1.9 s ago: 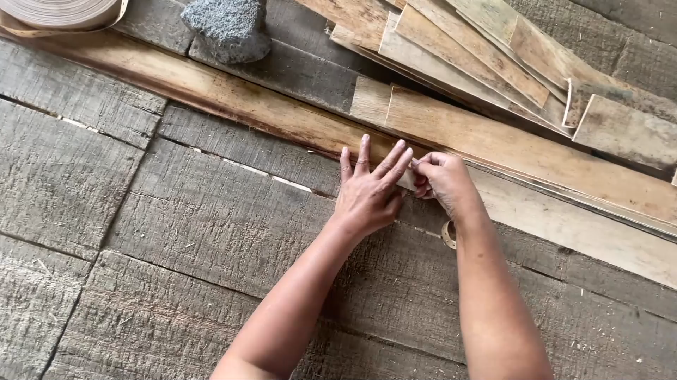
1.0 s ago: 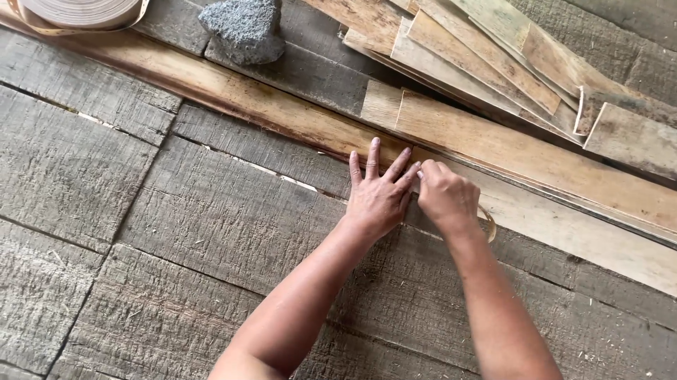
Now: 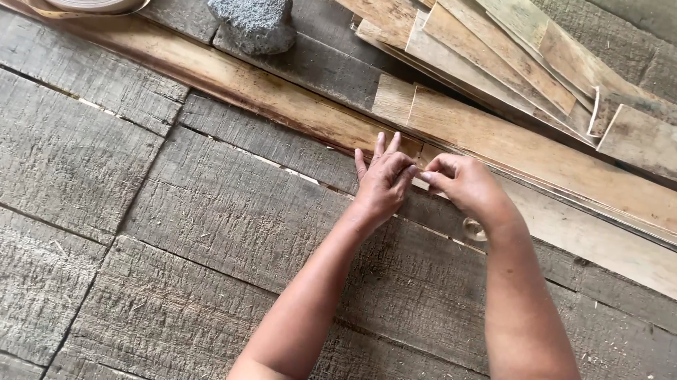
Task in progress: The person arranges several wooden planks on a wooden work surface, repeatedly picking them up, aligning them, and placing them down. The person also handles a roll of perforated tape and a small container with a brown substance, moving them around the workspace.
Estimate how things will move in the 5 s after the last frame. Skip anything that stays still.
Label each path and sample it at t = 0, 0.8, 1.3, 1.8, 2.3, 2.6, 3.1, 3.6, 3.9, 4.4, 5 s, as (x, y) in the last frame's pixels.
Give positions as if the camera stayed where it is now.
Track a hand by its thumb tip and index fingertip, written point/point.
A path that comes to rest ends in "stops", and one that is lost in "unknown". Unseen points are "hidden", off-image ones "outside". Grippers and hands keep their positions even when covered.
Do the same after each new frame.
short strip of perforated tape: (473, 228) (421, 163) (421, 163) (429, 161) hidden hidden hidden hidden (494, 224) outside outside
left hand: (418, 169)/(415, 169) (406, 177)/(413, 164) (412, 182)/(413, 164) (425, 182)/(420, 156) (419, 181)/(421, 154) (414, 182)/(413, 156) (410, 181)/(409, 160) (408, 173)/(406, 156) (398, 180)/(406, 149) outside outside
right hand: (429, 185)/(425, 184) (423, 162)/(426, 166) (431, 158)/(438, 162) (438, 159)/(440, 165) (460, 157)/(463, 158) (419, 179)/(420, 159) (417, 179)/(420, 155) (431, 169)/(432, 158) (514, 251)/(507, 238) outside outside

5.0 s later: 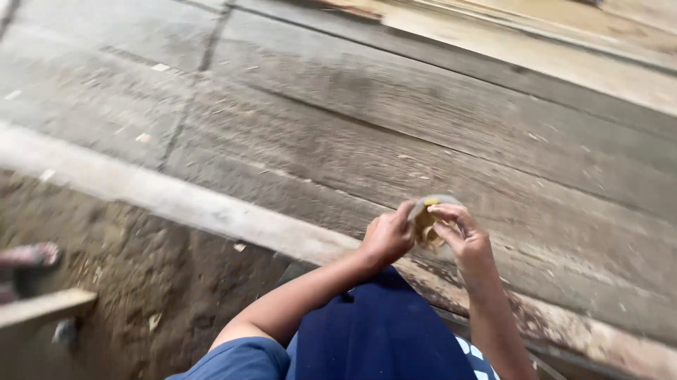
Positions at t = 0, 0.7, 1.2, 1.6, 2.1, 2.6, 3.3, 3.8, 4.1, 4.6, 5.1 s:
short strip of perforated tape: (433, 230) (194, 176) (124, 86) (64, 28) (64, 27) outside (37, 45) (95, 52) (110, 60) (98, 51) (7, 39)
clear plastic cup with brown sponge: (437, 220) (195, 183) (126, 95) (95, 63) (95, 63) (95, 63) (95, 63) (95, 63) (95, 63) (95, 63) (47, 40)
left hand: (411, 222)/(417, 207) (177, 195)/(184, 175) (97, 105)/(96, 86) (50, 37)/(28, 5) (44, 53)/(63, 39) outside/(11, 19) (37, 87)/(47, 99) (66, 86)/(71, 81) (74, 83)/(83, 84) (49, 66)/(57, 66) outside
right hand: (436, 223)/(434, 210) (199, 185)/(182, 137) (132, 102)/(129, 54) (83, 46)/(72, 1) outside outside outside (108, 24)/(129, 34) (147, 36)/(151, 25) (72, 91)/(89, 64) (52, 60)/(53, 41)

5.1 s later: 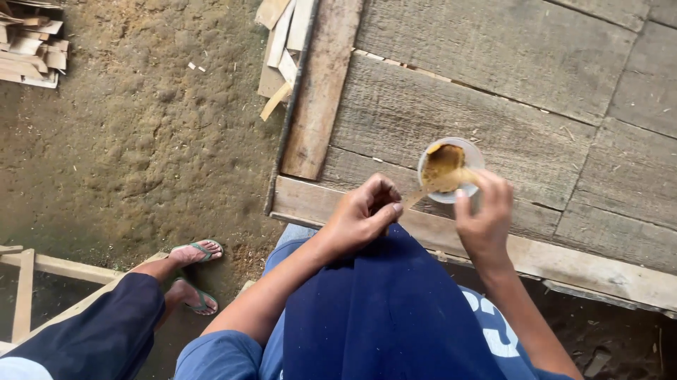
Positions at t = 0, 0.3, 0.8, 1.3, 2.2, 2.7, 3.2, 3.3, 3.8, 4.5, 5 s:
short strip of perforated tape: (436, 186) (374, 197) (371, 162) (306, 197) (320, 222) (327, 227) (312, 195) (310, 185) (301, 179) (297, 178) (301, 175)
clear plastic cup with brown sponge: (451, 170) (456, 170) (475, 161) stops
left hand: (399, 208)/(399, 200) (359, 217)/(360, 213) (327, 224)/(332, 209) (291, 191)/(280, 180) (290, 201)/(306, 180) (288, 205)/(308, 189) (306, 192)/(301, 159) (310, 187)/(302, 156) (284, 182)/(278, 164) (285, 200)/(289, 181) (296, 198)/(294, 175)
right hand: (459, 192)/(471, 175) (411, 197)/(423, 180) (361, 176)/(351, 169) (304, 187)/(301, 193) (310, 192)/(307, 202) (303, 201)/(305, 213) (312, 185)/(309, 183) (312, 188)/(308, 183) (315, 180)/(312, 182) (302, 176)/(311, 182) (307, 170)/(320, 172)

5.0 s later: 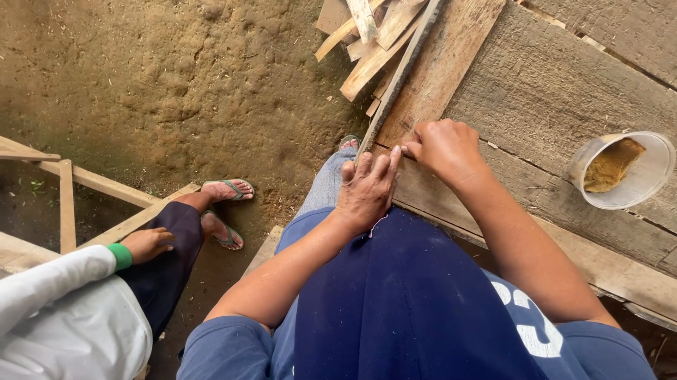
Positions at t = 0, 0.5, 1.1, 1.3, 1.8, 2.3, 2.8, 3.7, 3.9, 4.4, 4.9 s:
short strip of perforated tape: (403, 150) (453, 178) (530, 222) (525, 231) (534, 227) (597, 191) (640, 165) outside (614, 7) outside outside
left hand: (392, 176)/(398, 150) (385, 180)/(401, 146) (484, 148)/(506, 107) (452, 144)/(469, 109) (511, 149)/(533, 106) (598, 192)/(625, 171) (632, 158)/outside outside outside outside outside
right hand: (411, 145)/(422, 149) (443, 128)/(442, 135) (550, 196)/(546, 192) (548, 224)/(549, 219) (542, 217)/(555, 215) (646, 195)/(640, 178) (615, 164)/outside (654, 52)/(655, 39) outside outside outside

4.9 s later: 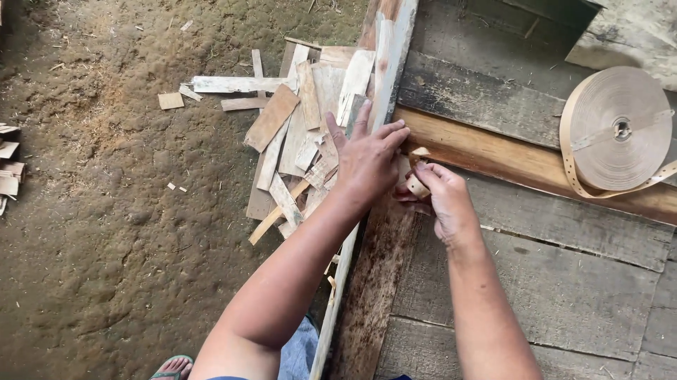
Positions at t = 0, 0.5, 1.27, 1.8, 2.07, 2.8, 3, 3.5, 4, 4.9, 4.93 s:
short strip of perforated tape: (417, 174) (409, 164) (410, 166) (407, 169) (408, 178) (411, 193) (415, 182) (442, 140) (436, 142) (438, 150) (439, 149)
left hand: (397, 152)/(409, 131) (389, 150)/(412, 123) (386, 171)/(413, 148) (391, 172)/(412, 147) (393, 176)/(412, 150) (371, 186)/(410, 169) (369, 183)/(409, 168) (369, 187)/(409, 169) (379, 175)/(402, 158) (391, 204)/(409, 176) (392, 206)/(408, 176)
right hand: (416, 162)/(410, 173) (420, 161)/(410, 168) (418, 164)/(410, 177) (413, 161)/(414, 173) (411, 173)/(409, 185) (414, 184)/(417, 194) (416, 183)/(423, 194) (408, 155)/(445, 148) (408, 158)/(442, 142) (416, 178)/(443, 148) (420, 173)/(442, 149)

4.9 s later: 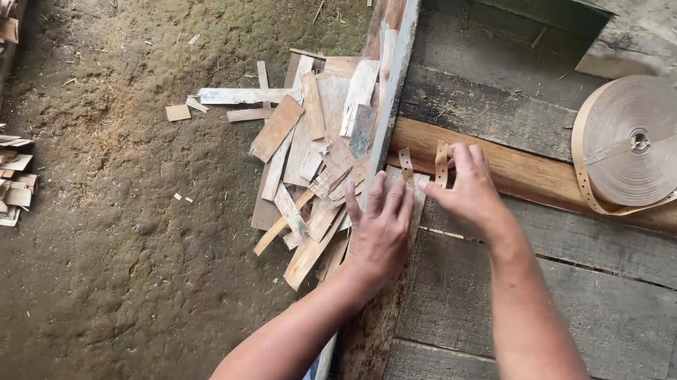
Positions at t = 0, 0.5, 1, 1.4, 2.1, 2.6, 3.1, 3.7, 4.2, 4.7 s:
short strip of perforated tape: (441, 166) (419, 160) (409, 176) (411, 167) (422, 158) (426, 157) (422, 157) (424, 157) (424, 159) hidden
left hand: (393, 224)/(410, 194) (394, 217)/(405, 199) (399, 213)/(406, 202) (400, 218)/(405, 177) (404, 217)/(406, 170) (410, 213)/(408, 168) (393, 197)/(405, 163) (396, 179)/(416, 167) (389, 196)/(398, 189) (389, 196)/(387, 189)
right hand: (422, 190)/(445, 165) (426, 178)/(412, 151) (414, 171)/(406, 168) (412, 166)/(408, 158) (425, 179)/(437, 150) (416, 181)/(418, 149) (439, 158)/(438, 133) (399, 185)/(438, 134) (434, 160)/(439, 138) (445, 95)/(443, 56)

